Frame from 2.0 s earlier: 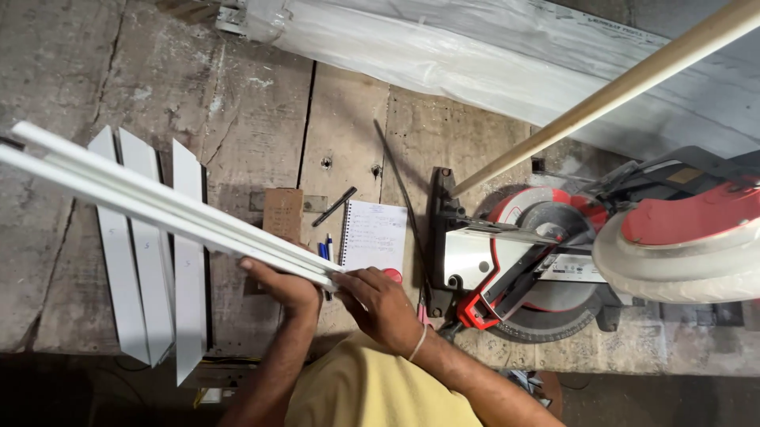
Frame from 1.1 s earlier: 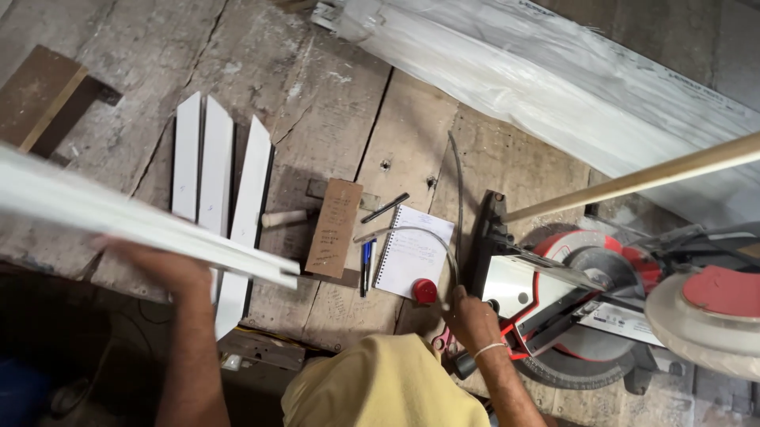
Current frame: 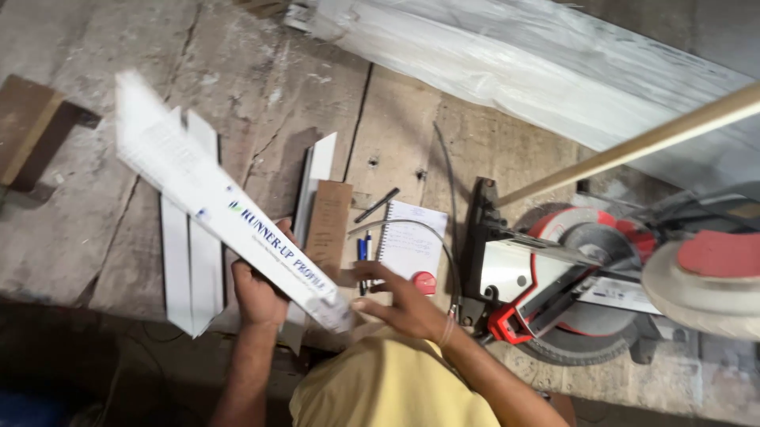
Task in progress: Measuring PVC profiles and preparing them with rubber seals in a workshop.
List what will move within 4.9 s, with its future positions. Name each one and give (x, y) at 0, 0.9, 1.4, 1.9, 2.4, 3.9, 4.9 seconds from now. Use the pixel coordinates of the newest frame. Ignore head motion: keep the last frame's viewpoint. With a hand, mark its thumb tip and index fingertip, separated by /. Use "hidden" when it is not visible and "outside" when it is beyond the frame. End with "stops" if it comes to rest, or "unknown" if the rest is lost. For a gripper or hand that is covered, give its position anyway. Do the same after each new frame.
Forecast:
white mitred PVC profile: (226, 208) (140, 248) (266, 219) (143, 233) (277, 253) (271, 262) (271, 262)
white mitred PVC profile: (205, 243) (205, 243) (205, 243) (205, 243) (205, 243) (281, 221) (159, 262)
grey rubber seal strip: hidden (414, 238) (426, 214) stops
grey rubber seal strip: hidden hidden hidden (380, 283) (469, 224) hidden hidden
left hand: (251, 244)/(286, 225) (71, 240)/(107, 232) (305, 233)/(309, 223) (109, 199)/(99, 208) (296, 247)/(276, 238) (273, 255)/(303, 223) (153, 249)/(109, 253)
right hand: (356, 305)/(354, 272) (457, 292)/(467, 278) (383, 282)/(386, 258) (441, 293)/(439, 287) (469, 276)/(470, 267) (355, 309)/(354, 273) (439, 301)/(454, 283)

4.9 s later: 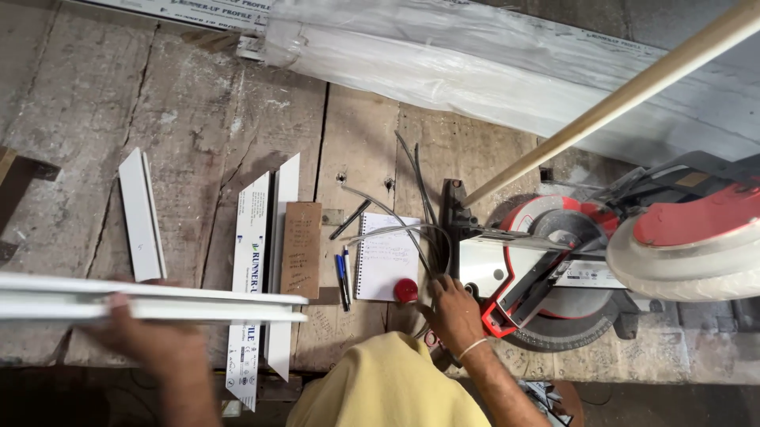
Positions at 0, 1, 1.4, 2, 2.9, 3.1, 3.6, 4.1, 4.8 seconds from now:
white mitred PVC profile: (119, 302) (87, 236) (215, 276) stops
white mitred PVC profile: (145, 243) (145, 243) (145, 243) (131, 264) (12, 311) (44, 300) (128, 247) (41, 317) (107, 264)
grey rubber seal strip: hidden (436, 268) (418, 251) hidden hidden hidden hidden hidden hidden
left hand: (118, 290)/(74, 301) (143, 264)/(69, 264) (228, 280)/(207, 270) (172, 275)/(161, 278) (158, 280)/(143, 278) (164, 278)/(144, 279) (289, 278)/(239, 273) (14, 318)/outside (277, 280)/(257, 264)
right hand: (420, 304)/(432, 284) (453, 295)/(453, 293) (426, 298)/(443, 275) (386, 315)/(393, 297) (388, 307)/(383, 296) (373, 299)/(373, 284) (322, 302)/(320, 290) (441, 302)/(451, 290) (326, 321)/(320, 297)

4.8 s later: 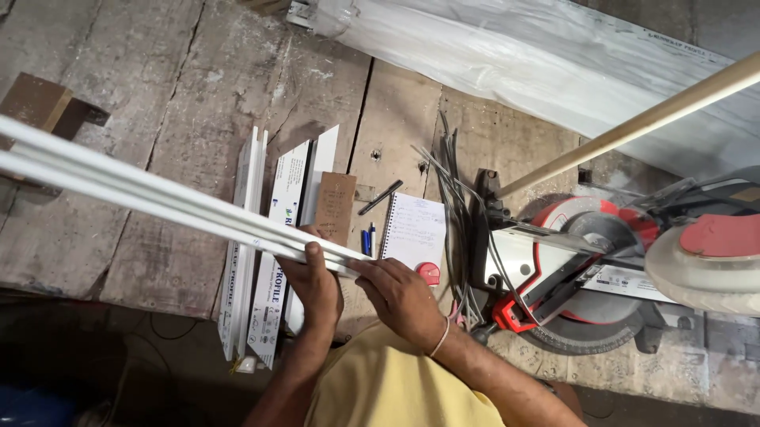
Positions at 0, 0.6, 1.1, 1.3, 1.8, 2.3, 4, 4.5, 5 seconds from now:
white mitred PVC profile: (166, 202) (83, 177) (220, 229) (212, 231) (213, 247) stops
grey rubber seal strip: hidden (462, 263) (462, 235) (474, 226) hidden hidden hidden hidden hidden
left hand: (314, 244)/(293, 227) (154, 221)/(99, 224) (235, 258)/(203, 250) (221, 288)/(190, 282) outside outside outside outside outside
right hand: (358, 288)/(355, 264) (480, 289)/(482, 285) (475, 261)/(482, 250) (445, 296)/(449, 280) (434, 305)/(440, 298) (404, 329)/(410, 319) unknown

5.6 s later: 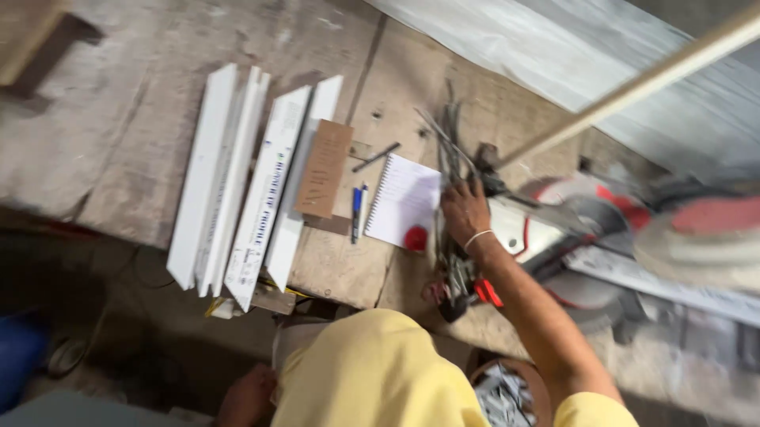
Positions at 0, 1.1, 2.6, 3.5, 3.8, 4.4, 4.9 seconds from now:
white mitred PVC profile: (300, 184) (292, 166) (232, 140) (301, 188) stops
pink-handled scissors: (436, 289) (436, 289) (436, 289) (436, 289) (441, 280) (413, 279) (425, 289)
grey rubber seal strip: hidden (420, 245) (441, 234) (205, 219) (341, 231) (431, 267) (429, 266)
left hand: (272, 369)/(272, 372) (279, 248)/(254, 227) (271, 198)/(226, 187) (301, 227)/(306, 232) (341, 234)/(343, 222) (383, 243)/(384, 245) (375, 243)/(376, 247)
right hand: (447, 207)/(445, 198) (418, 263)/(430, 269) (453, 248)/(450, 242) (483, 252)/(485, 248) (467, 286)/(473, 284) (410, 292)/(414, 293) (413, 287)/(431, 268)

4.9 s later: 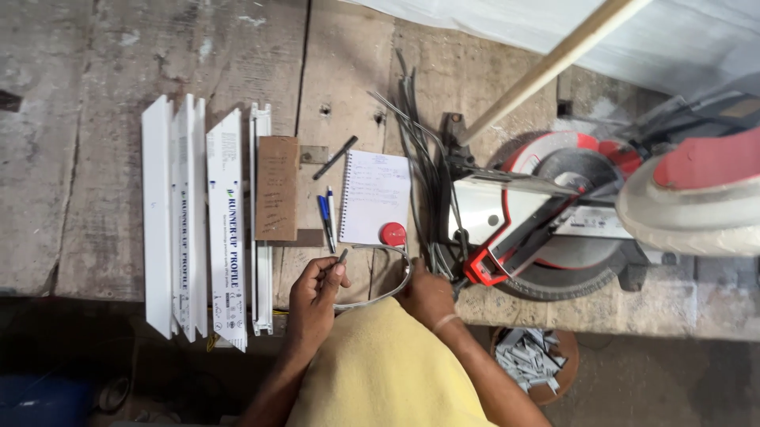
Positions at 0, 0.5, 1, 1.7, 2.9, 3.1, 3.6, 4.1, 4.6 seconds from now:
pink-handled scissors: (413, 287) (426, 304) (446, 328) (410, 296) (404, 269) (377, 262) (379, 268) stops
grey rubber seal strip: (401, 279) (386, 281) (406, 283) (368, 303) (330, 298) (280, 336) (285, 311) (297, 311) (351, 302)
grey rubber seal strip: hidden hidden hidden hidden hidden hidden (453, 205) (391, 195) (393, 253)
left hand: (339, 268)/(344, 268) (341, 281)/(343, 273) (364, 295)/(366, 289) (387, 301)/(387, 293) (274, 289)/(273, 286) (213, 307)/(214, 311) (348, 266)/(355, 260) (383, 268)/(388, 255) (344, 275)/(348, 278)
right hand: (400, 291)/(416, 266) (447, 359)/(437, 354) (439, 348)/(428, 300) (418, 338)/(408, 288) (394, 275)/(394, 259) (381, 275)/(380, 258) (460, 239)/(469, 231) (402, 263)/(401, 250) (405, 271)/(404, 265)

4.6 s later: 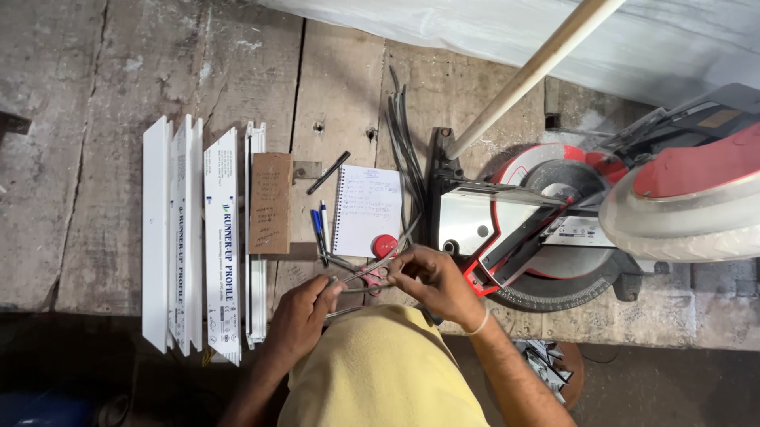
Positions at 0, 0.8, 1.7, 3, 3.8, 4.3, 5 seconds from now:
pink-handled scissors: (368, 279) (368, 279) (364, 274) (356, 309) (366, 301) (385, 269) (373, 284)
grey rubber seal strip: (342, 312) hidden (326, 303) (337, 336) (343, 345) (337, 305) (341, 308)
grey rubber seal strip: (382, 263) (367, 291) (358, 258) (449, 302) (390, 333) (372, 321) (374, 321)
left hand: (335, 286)/(339, 289) (359, 292)/(362, 290) (297, 269)/(297, 262) (325, 299)/(328, 288) (340, 300)/(342, 295) (274, 287)/(272, 311) (280, 286)/(293, 304)
right hand: (394, 281)/(393, 275) (378, 280)/(370, 272) (372, 288)/(375, 265) (370, 336)/(361, 284) (375, 319)/(367, 286) (388, 283)/(388, 268) (433, 290)/(445, 276)

